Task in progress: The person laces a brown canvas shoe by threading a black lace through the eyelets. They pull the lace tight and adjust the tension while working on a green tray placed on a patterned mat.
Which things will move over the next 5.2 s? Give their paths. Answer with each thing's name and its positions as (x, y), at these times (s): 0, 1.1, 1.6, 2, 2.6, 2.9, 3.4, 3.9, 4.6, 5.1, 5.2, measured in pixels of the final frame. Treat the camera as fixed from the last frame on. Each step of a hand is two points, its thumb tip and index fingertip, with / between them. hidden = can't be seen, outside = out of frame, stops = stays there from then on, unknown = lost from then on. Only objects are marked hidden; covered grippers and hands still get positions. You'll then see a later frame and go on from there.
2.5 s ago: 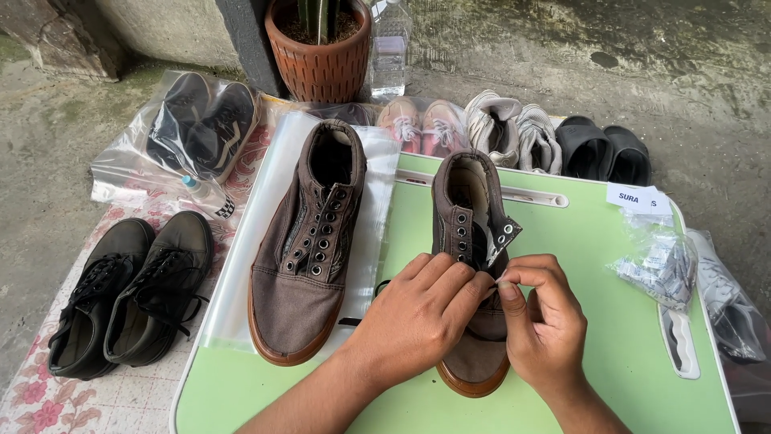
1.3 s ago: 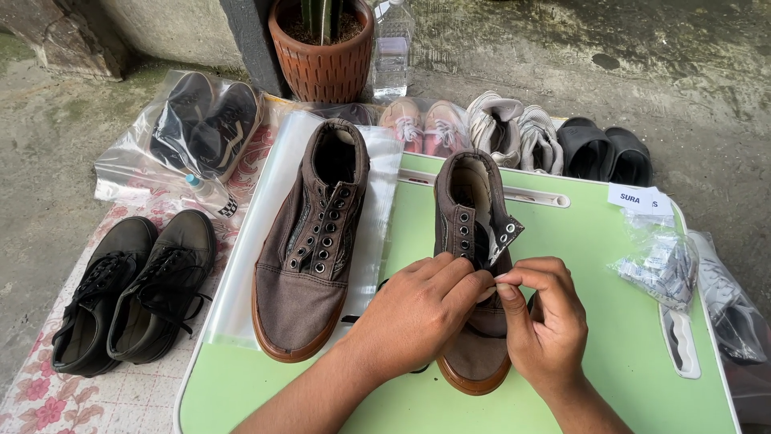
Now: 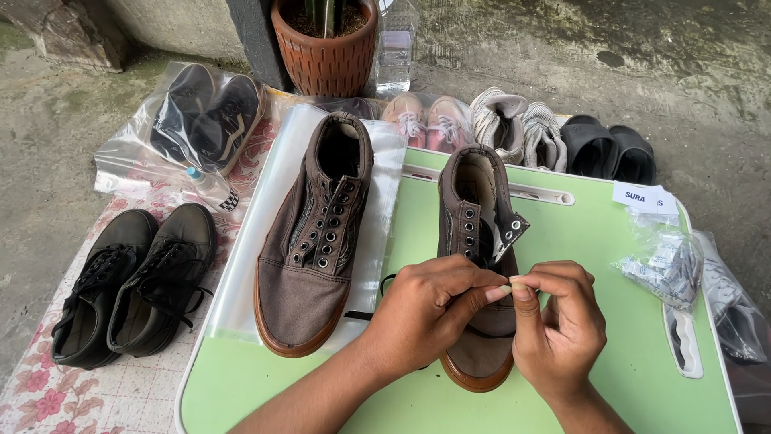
black shoelace: (508, 285) (468, 271) (470, 256) (474, 250) (481, 247) (482, 245) (477, 242) (486, 244) (496, 258) (499, 267) (499, 268)
left hand: (500, 293)/(506, 288) (456, 251)/(452, 254) (458, 247)/(459, 252) (465, 247)/(458, 249) (475, 242)/(472, 239) (480, 246)/(475, 246) (471, 243)/(470, 244) (478, 242)/(484, 231) (483, 256)/(489, 248) (496, 282)/(494, 254) (489, 274)/(486, 266)
right hand: (524, 281)/(521, 282) (489, 278)/(494, 241) (489, 260)/(473, 237) (489, 251)/(473, 229) (485, 249)/(477, 243) (486, 248)/(478, 239) (485, 246)/(477, 236) (499, 245)/(487, 244) (519, 253)/(511, 257) (520, 261)/(514, 258) (515, 266)/(507, 261)

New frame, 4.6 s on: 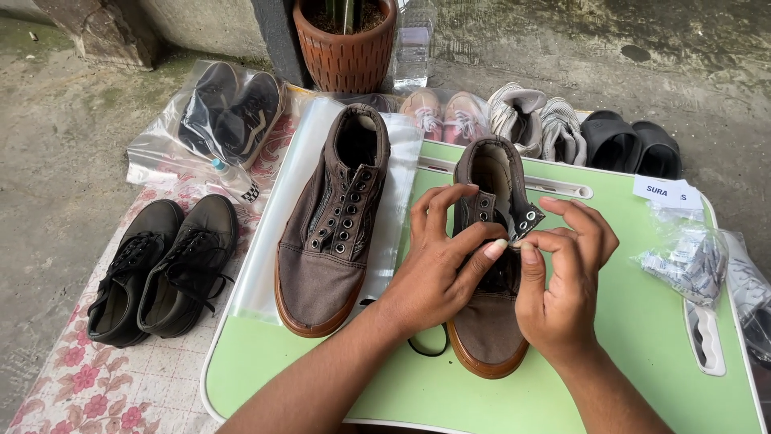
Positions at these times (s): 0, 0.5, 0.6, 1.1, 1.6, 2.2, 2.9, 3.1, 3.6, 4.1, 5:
black shoelace: (511, 245) (513, 253) (513, 254) (530, 253) (511, 249) (516, 247) (504, 243) (513, 246) (510, 243) (511, 247) (529, 246)
left hand: (497, 242)/(503, 235) (509, 267)/(508, 240) (503, 259)/(500, 251) (503, 257)/(504, 253) (500, 255)/(502, 240) (503, 252)/(501, 246) (496, 253)/(495, 242) (495, 251)/(492, 246) (497, 250)/(504, 240) (502, 257)/(495, 246) (501, 250)/(503, 247)
right hand: (534, 241)/(526, 244) (534, 248)/(528, 245) (529, 252)/(522, 248) (609, 242)/(596, 242) (522, 249)/(518, 247) (534, 246)/(525, 245) (519, 246)/(505, 233) (536, 244)/(529, 248) (519, 249)/(513, 249) (524, 242)/(521, 245) (586, 235)/(578, 249)

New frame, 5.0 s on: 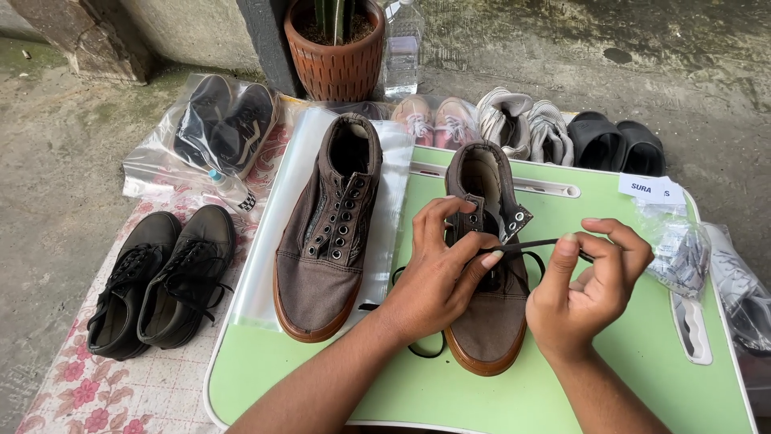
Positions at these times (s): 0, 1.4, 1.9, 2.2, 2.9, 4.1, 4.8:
black shoelace: (518, 246) (496, 243) (492, 238) (497, 241) (495, 237) (498, 241) (491, 239)
left hand: (491, 251)/(493, 248) (483, 243)/(487, 237) (485, 243)/(485, 242) (482, 240)/(484, 245) (474, 245)/(478, 243) (487, 248)/(489, 239) (477, 244)/(479, 241)
right hand: (572, 234)/(564, 248) (504, 243)/(497, 246) (500, 240)/(495, 238) (514, 235)/(509, 237) (515, 243)/(513, 239) (511, 244)/(502, 237) (503, 244)/(494, 234)

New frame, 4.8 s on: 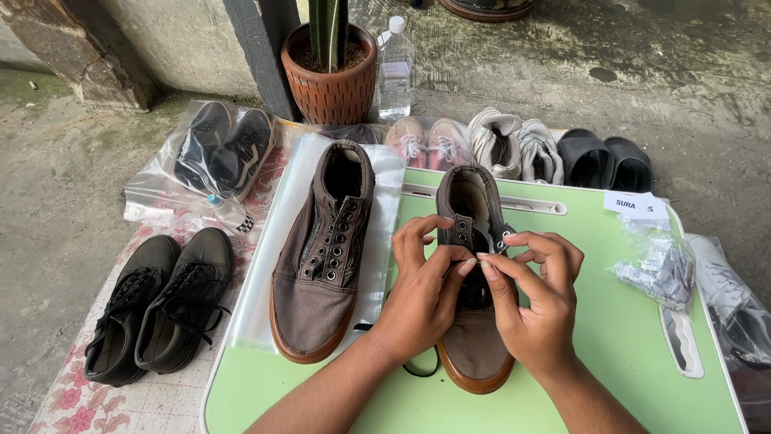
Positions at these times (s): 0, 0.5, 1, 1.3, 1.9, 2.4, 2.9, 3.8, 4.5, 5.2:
black shoelace: (478, 257) (496, 249) (486, 262) (488, 266) (480, 256) (499, 252) (482, 262) (484, 261) (488, 260) (480, 264)
left hand: (465, 262)/(467, 259) (465, 263)/(469, 258) (467, 268)/(467, 266) (478, 273)/(473, 247) (470, 265)/(471, 259) (469, 266)/(472, 263) (470, 270)/(472, 265) (470, 267)/(471, 264) (472, 268)/(483, 249) (471, 266)/(471, 263)
right hand: (490, 261)/(482, 252) (542, 244)/(539, 241) (505, 263)/(500, 261) (495, 264)/(489, 263) (490, 262)/(483, 252) (540, 238)/(541, 234) (495, 261)/(494, 262) (500, 260)/(499, 263) (502, 258)/(504, 262) (484, 267)/(487, 266)

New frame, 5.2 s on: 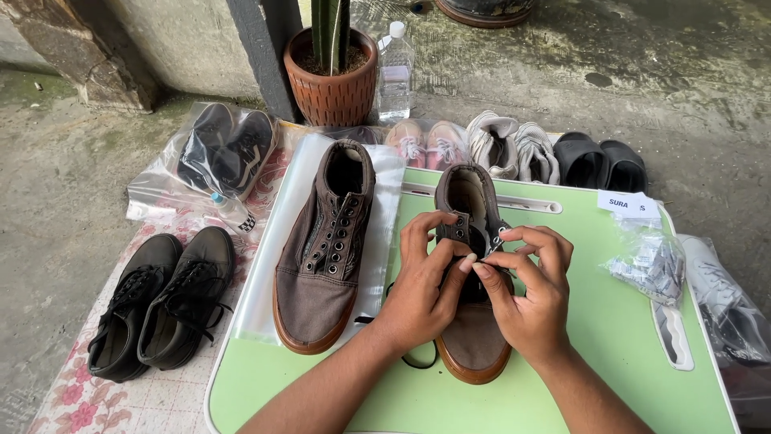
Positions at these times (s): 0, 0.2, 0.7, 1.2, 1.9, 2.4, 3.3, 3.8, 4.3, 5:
black shoelace: (477, 260) (475, 261) (484, 256) (494, 259) (488, 262) (503, 258) (491, 263) (479, 256) (501, 255) (487, 256)
left hand: (468, 262)/(468, 259) (464, 258)/(464, 258) (465, 261)/(469, 258) (469, 260)/(475, 251) (474, 269)/(478, 263) (472, 266)/(476, 261) (465, 260)/(470, 231) (456, 254)/(458, 254) (466, 261)/(462, 264) (467, 263)/(470, 259)
right hand: (481, 263)/(483, 263) (486, 266)/(485, 266) (490, 258)/(489, 232) (518, 262)/(518, 265) (492, 265)/(488, 264) (543, 258)/(543, 261) (513, 261)/(513, 266) (505, 258)/(505, 262) (539, 248)/(537, 253) (503, 254)/(512, 225)

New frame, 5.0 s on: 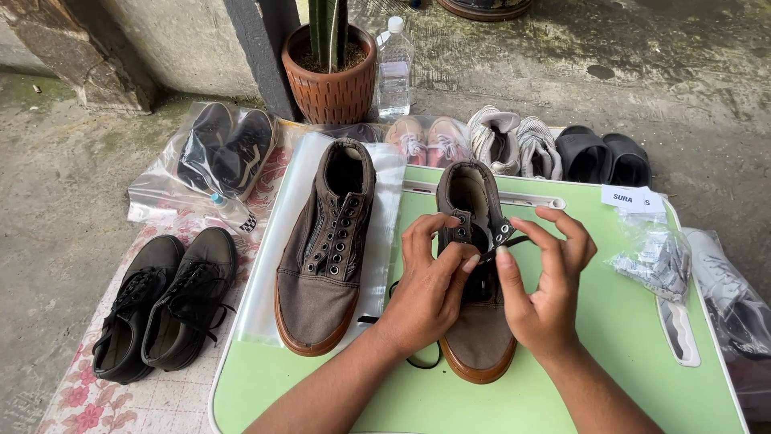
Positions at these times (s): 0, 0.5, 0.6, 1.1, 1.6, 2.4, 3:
black shoelace: (489, 253) (509, 254) (512, 252) (485, 253) (487, 256) (498, 253) (493, 253)
right hand: (506, 251)/(514, 222) (565, 257)/(561, 257) (572, 253)/(567, 252) (502, 258)/(499, 259) (499, 263)/(485, 259) (518, 255)/(515, 253) (505, 256)/(501, 254)

